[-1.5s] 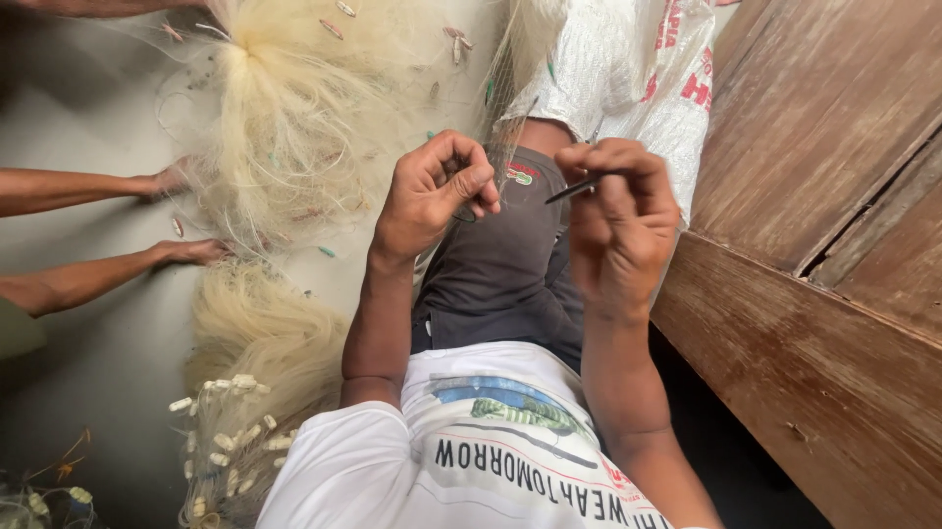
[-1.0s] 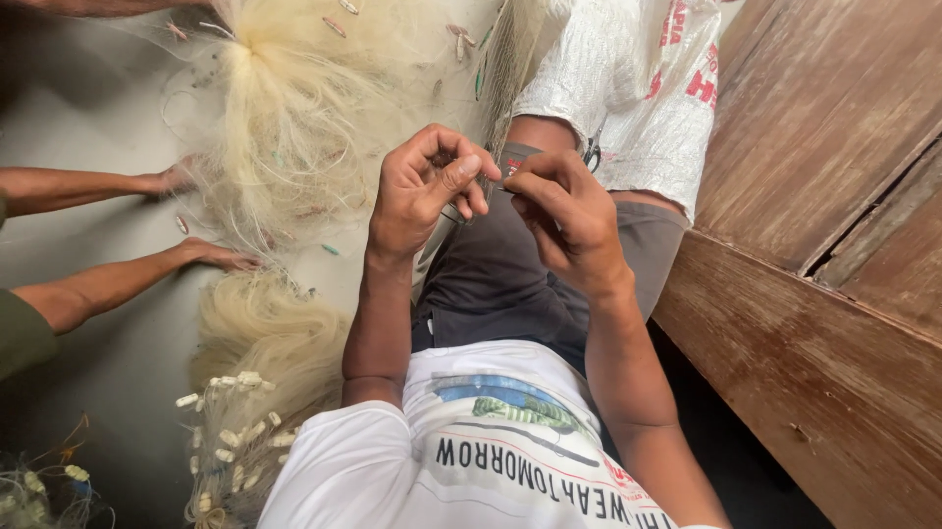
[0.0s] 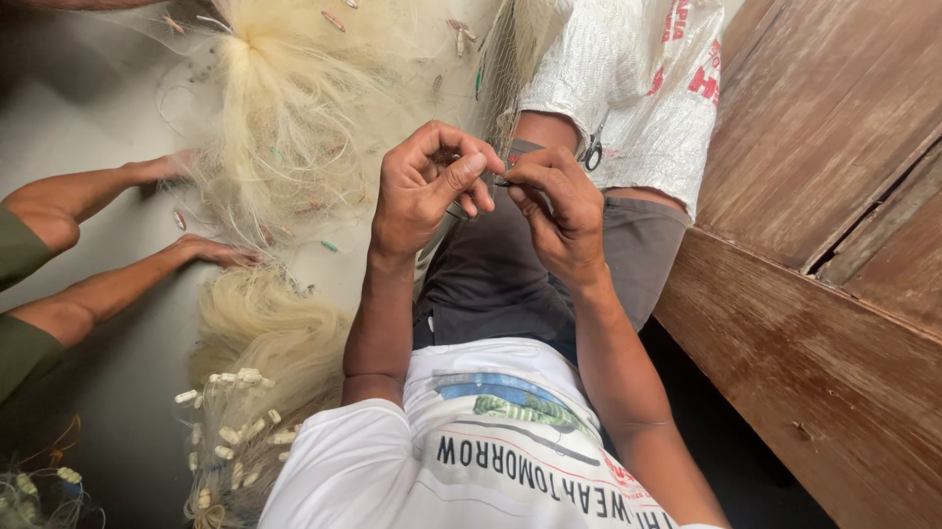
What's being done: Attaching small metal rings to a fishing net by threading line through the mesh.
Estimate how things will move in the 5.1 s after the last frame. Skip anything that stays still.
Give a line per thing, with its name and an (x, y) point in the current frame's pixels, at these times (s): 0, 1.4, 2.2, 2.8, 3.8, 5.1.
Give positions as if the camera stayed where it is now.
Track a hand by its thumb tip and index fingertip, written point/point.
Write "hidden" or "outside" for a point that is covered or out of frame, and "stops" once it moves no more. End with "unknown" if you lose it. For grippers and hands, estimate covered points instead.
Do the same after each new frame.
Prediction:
dark netting needle with line: (511, 184) (554, 183) (536, 170) (552, 175) (631, 242) (614, 307)
right hand: (509, 183)/(503, 176) (536, 197)/(542, 169) (502, 163)/(496, 146) (542, 159)/(538, 152) (607, 223)/(599, 225) (585, 287)/(575, 291)

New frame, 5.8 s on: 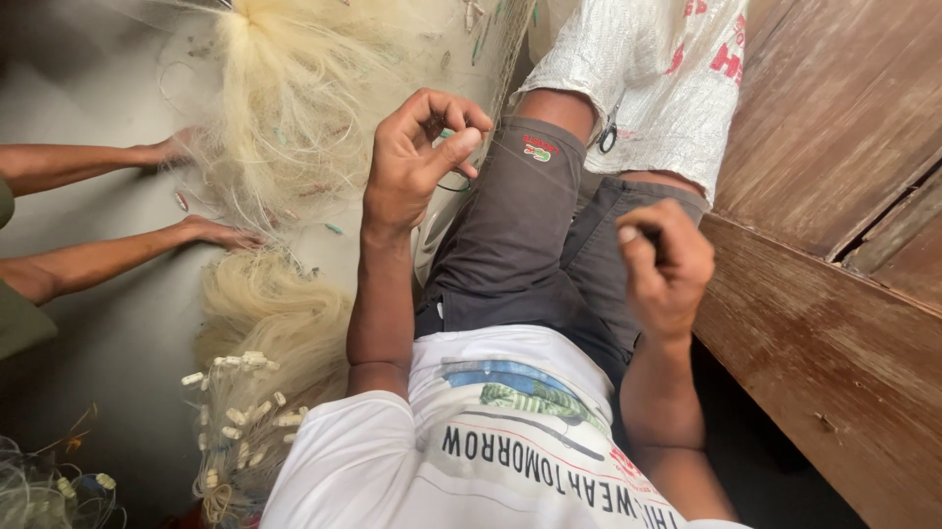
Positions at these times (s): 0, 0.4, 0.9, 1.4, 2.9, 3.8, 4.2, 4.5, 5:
dark netting needle with line: (651, 240) (644, 160) (523, 154) (522, 163) (565, 161) (508, 205) (524, 213) (518, 215) (536, 206)
wire loop of small metal rings: (452, 172) (447, 174) (437, 160) (452, 167) (458, 162) (465, 176) (489, 168) (489, 163) (489, 154)
fine mesh fishing net: (505, 56) (498, 58) (495, 59) (504, 74) (513, 77) (519, 83) (524, 92) (512, 74) (510, 60)
left hand: (476, 140)/(460, 132) (445, 137)/(434, 112) (438, 133)/(425, 119) (441, 158)/(420, 127) (476, 185)/(443, 153) (495, 192)/(472, 162) (512, 191)/(495, 156) (514, 183)/(484, 145) (520, 179)/(497, 146)
right hand: (626, 230)/(619, 227) (606, 155)/(610, 137) (479, 155)/(477, 151) (487, 164)/(481, 171) (548, 185)/(521, 163) (489, 211)/(486, 197) (510, 221)/(509, 205) (515, 228)/(514, 206) (535, 209)/(537, 194)

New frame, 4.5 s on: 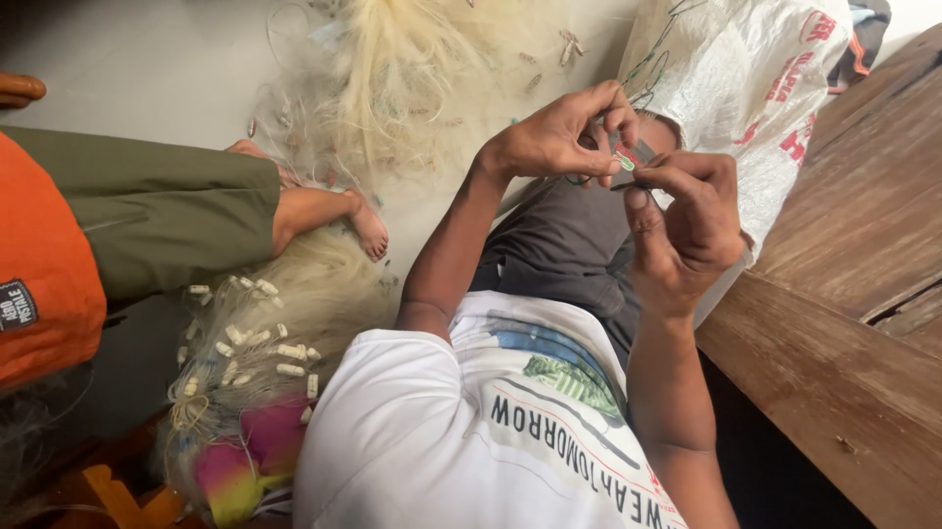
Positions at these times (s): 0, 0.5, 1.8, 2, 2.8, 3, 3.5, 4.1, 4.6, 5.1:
dark netting needle with line: (639, 184) (651, 184) (660, 159) (671, 136) (707, 76) (802, 143) (655, 169) (633, 168) (658, 172) (756, 160)
wire loop of small metal rings: (597, 149) (598, 143) (592, 146) (591, 154) (577, 176) (578, 173) (577, 167) (579, 159) (590, 156) (582, 156)
fine mesh fishing net: (651, 76) (650, 67) (642, 52) (646, 72) (638, 115) (655, 91) (647, 82) (644, 83) (648, 87) (635, 92)
left hand: (614, 173)/(602, 131) (617, 172)/(610, 137) (607, 179)/(606, 141) (612, 190)/(615, 150) (610, 160)/(592, 141) (609, 161)/(595, 139) (603, 145)/(589, 130) (606, 146)/(593, 130) (606, 172)/(594, 132) (599, 176)/(592, 135)
right hand: (631, 195)/(640, 174) (649, 186)/(657, 173) (666, 161)/(677, 148) (661, 137)/(671, 127) (703, 107)/(711, 65) (803, 147)/(825, 124) (639, 174)/(652, 156) (614, 177)/(625, 160) (669, 181)/(666, 164) (739, 160)/(743, 146)

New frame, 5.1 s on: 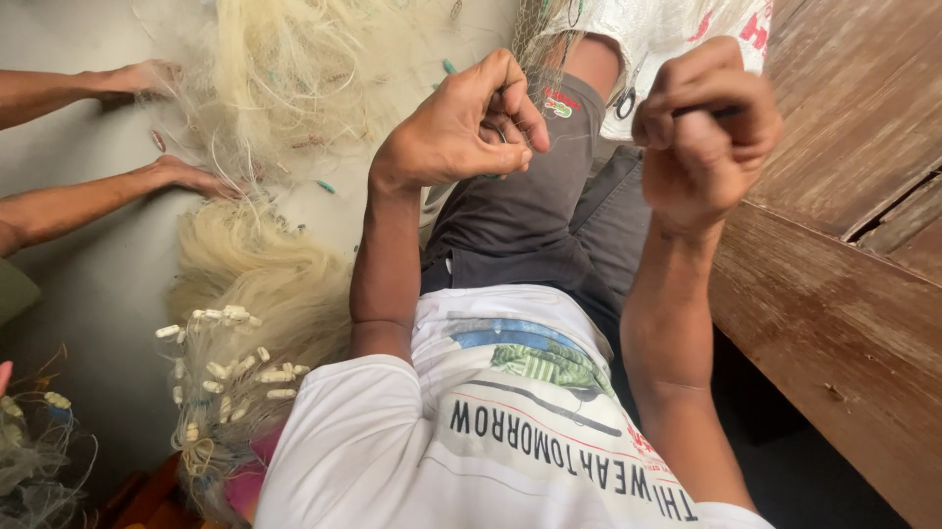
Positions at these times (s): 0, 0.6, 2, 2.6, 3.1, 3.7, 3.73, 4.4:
dark netting needle with line: (704, 115) (597, 144) (636, 120) (652, 109) (666, 115) (672, 118) (673, 118) (680, 112)
wire loop of small metal rings: (496, 141) (497, 142) (492, 133) (486, 128) (484, 125) stops
fine mesh fishing net: (542, 44) (543, 40) (537, 37) (530, 37) stops
left hand: (523, 159)/(500, 114) (520, 162)/(505, 116) (520, 154)/(506, 118) (515, 153)/(501, 121) (513, 150)/(498, 117) stops
right hand: (683, 116)/(683, 101) (582, 150)/(576, 137) (598, 116)/(602, 113) (605, 104)/(613, 101) (616, 109)/(622, 99) (623, 110)/(626, 103) (622, 110)/(625, 103) (623, 100)/(628, 93)

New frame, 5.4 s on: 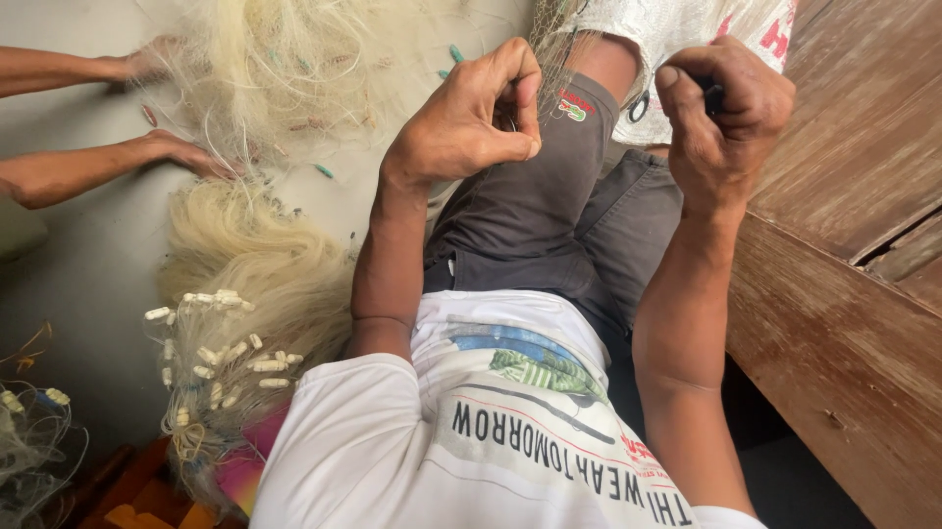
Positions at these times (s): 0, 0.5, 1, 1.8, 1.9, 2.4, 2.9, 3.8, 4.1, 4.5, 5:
dark netting needle with line: (712, 97) (708, 82) (650, 135) (563, 215) (568, 212) (652, 162) (587, 149) (652, 171) (592, 151) (581, 152) (565, 161)
wire loop of small metal rings: (506, 115) (504, 116) (517, 152) (552, 155) (546, 144) (539, 153) (536, 153) (526, 157) stops
fine mesh fishing net: (556, 37) (552, 37) (564, 40) (607, 52) (605, 52) (600, 52) (591, 50) (579, 52) (579, 53) stops
left hand: (534, 140)/(522, 110) (533, 140)/(522, 109) (545, 131)/(511, 110) (582, 131)/(555, 105) (576, 157)/(544, 105) (580, 120)/(536, 100) (583, 115)/(536, 98) (573, 117)/(528, 101) (577, 116)/(524, 98) (578, 120)/(529, 103) (577, 123)/(534, 108)
right hand: (660, 71)/(658, 76) (657, 51)/(657, 61) (688, 72)/(690, 81) (539, 185)/(538, 183) (540, 181)/(542, 176) (642, 175)/(639, 132) (581, 163)/(582, 132) (647, 201)/(656, 195) (595, 158)/(584, 134) (585, 154)/(574, 134) (575, 170)/(585, 136)

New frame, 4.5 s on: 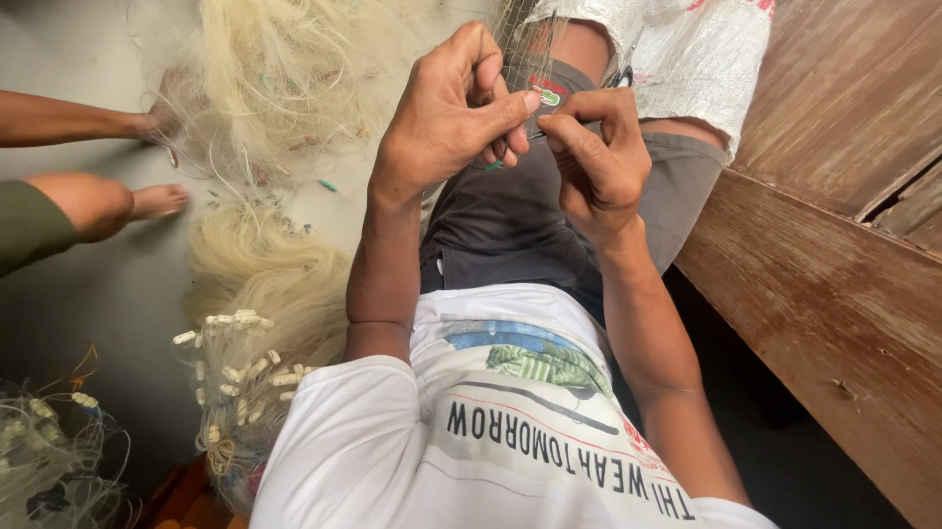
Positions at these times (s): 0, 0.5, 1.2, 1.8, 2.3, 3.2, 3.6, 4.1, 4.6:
dark netting needle with line: (551, 134) (533, 145) (638, 151) (658, 156) (661, 173) (682, 197) (693, 200) (704, 197) hidden
wire loop of small metal rings: (489, 151) (491, 154) (497, 146) (486, 139) (487, 115) (487, 113) (487, 115) (485, 116) (476, 122)
left hand: (538, 102)/(485, 91) (540, 105)/(493, 95) (527, 113)/(487, 91) (518, 117)/(480, 88) (520, 131)/(479, 95) (524, 133)/(481, 95) (512, 130)/(487, 97) (510, 130)/(485, 100) (507, 136)/(511, 98)
right hand: (557, 136)/(538, 117) (547, 153)/(546, 117) (616, 149)/(620, 128) (616, 150)/(617, 145) (610, 168)/(620, 155) (643, 193)/(643, 186) (660, 195)/(654, 187) (680, 196)/(673, 193) (675, 149)/(671, 143)

